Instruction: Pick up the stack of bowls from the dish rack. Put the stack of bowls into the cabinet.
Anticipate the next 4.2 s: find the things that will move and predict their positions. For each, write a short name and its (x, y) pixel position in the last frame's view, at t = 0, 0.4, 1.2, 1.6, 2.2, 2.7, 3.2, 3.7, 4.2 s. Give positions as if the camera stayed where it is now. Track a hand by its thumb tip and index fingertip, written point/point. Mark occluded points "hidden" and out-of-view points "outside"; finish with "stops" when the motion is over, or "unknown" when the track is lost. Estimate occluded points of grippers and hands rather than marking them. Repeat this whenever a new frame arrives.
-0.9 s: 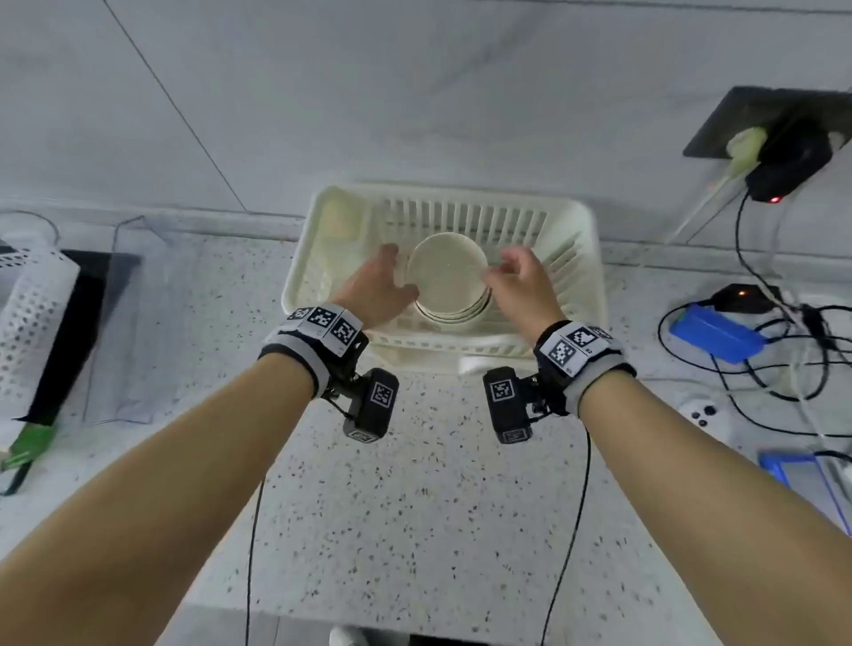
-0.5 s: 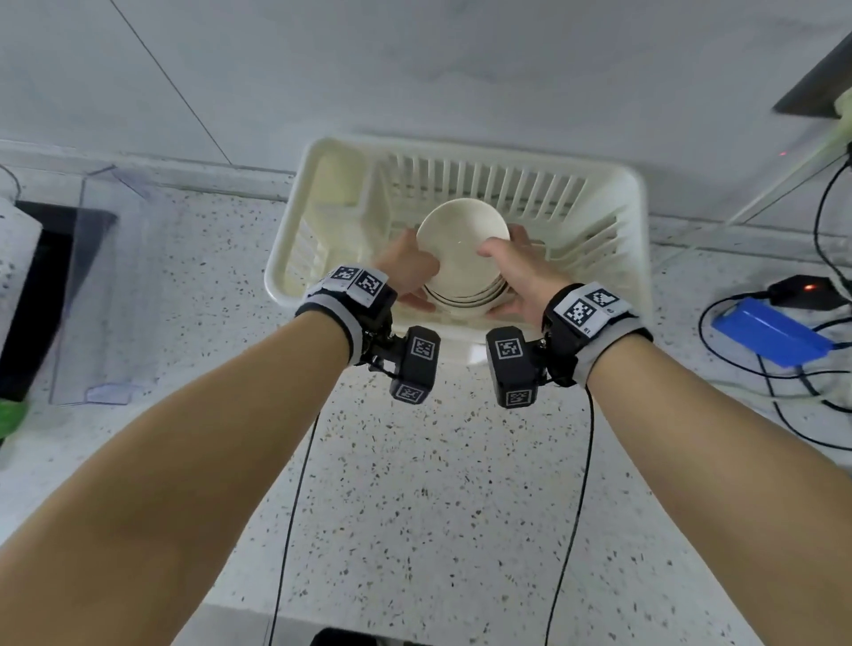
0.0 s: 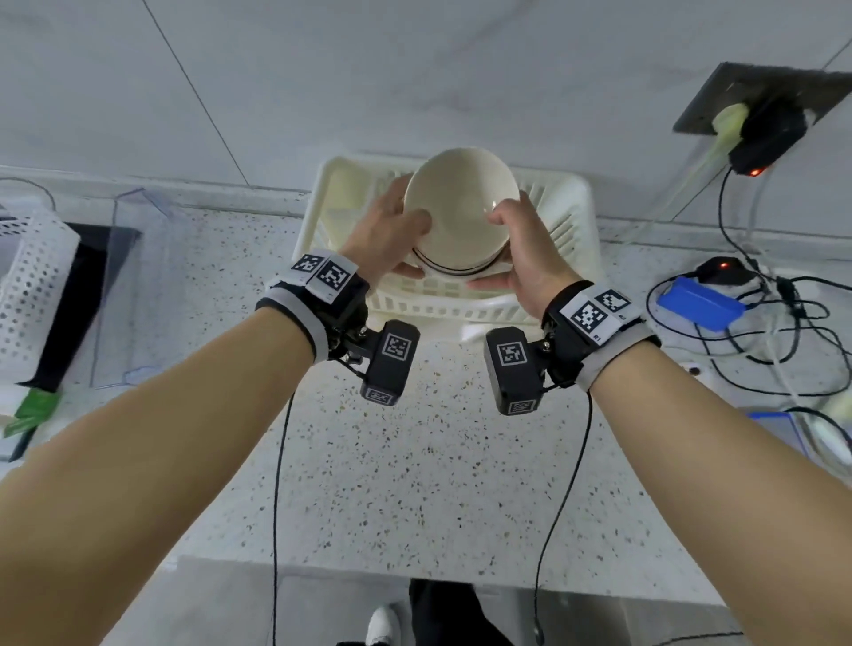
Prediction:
stack of cream bowls: (461, 212) (417, 404) outside (452, 587) (457, 473) (454, 480) (458, 478) (458, 481) (458, 474)
left hand: (423, 229)/(420, 183) (368, 421)/(373, 348) outside (428, 598)/(426, 558) (441, 475)/(440, 472) (449, 496)/(435, 456) (449, 495)/(444, 458) stops
right hand: (489, 217)/(481, 196) (452, 424)/(454, 374) outside (468, 598)/(470, 566) (471, 468)/(473, 460) (447, 498)/(479, 454) (451, 490)/(477, 452) (451, 490)/(474, 458) (456, 496)/(479, 462)

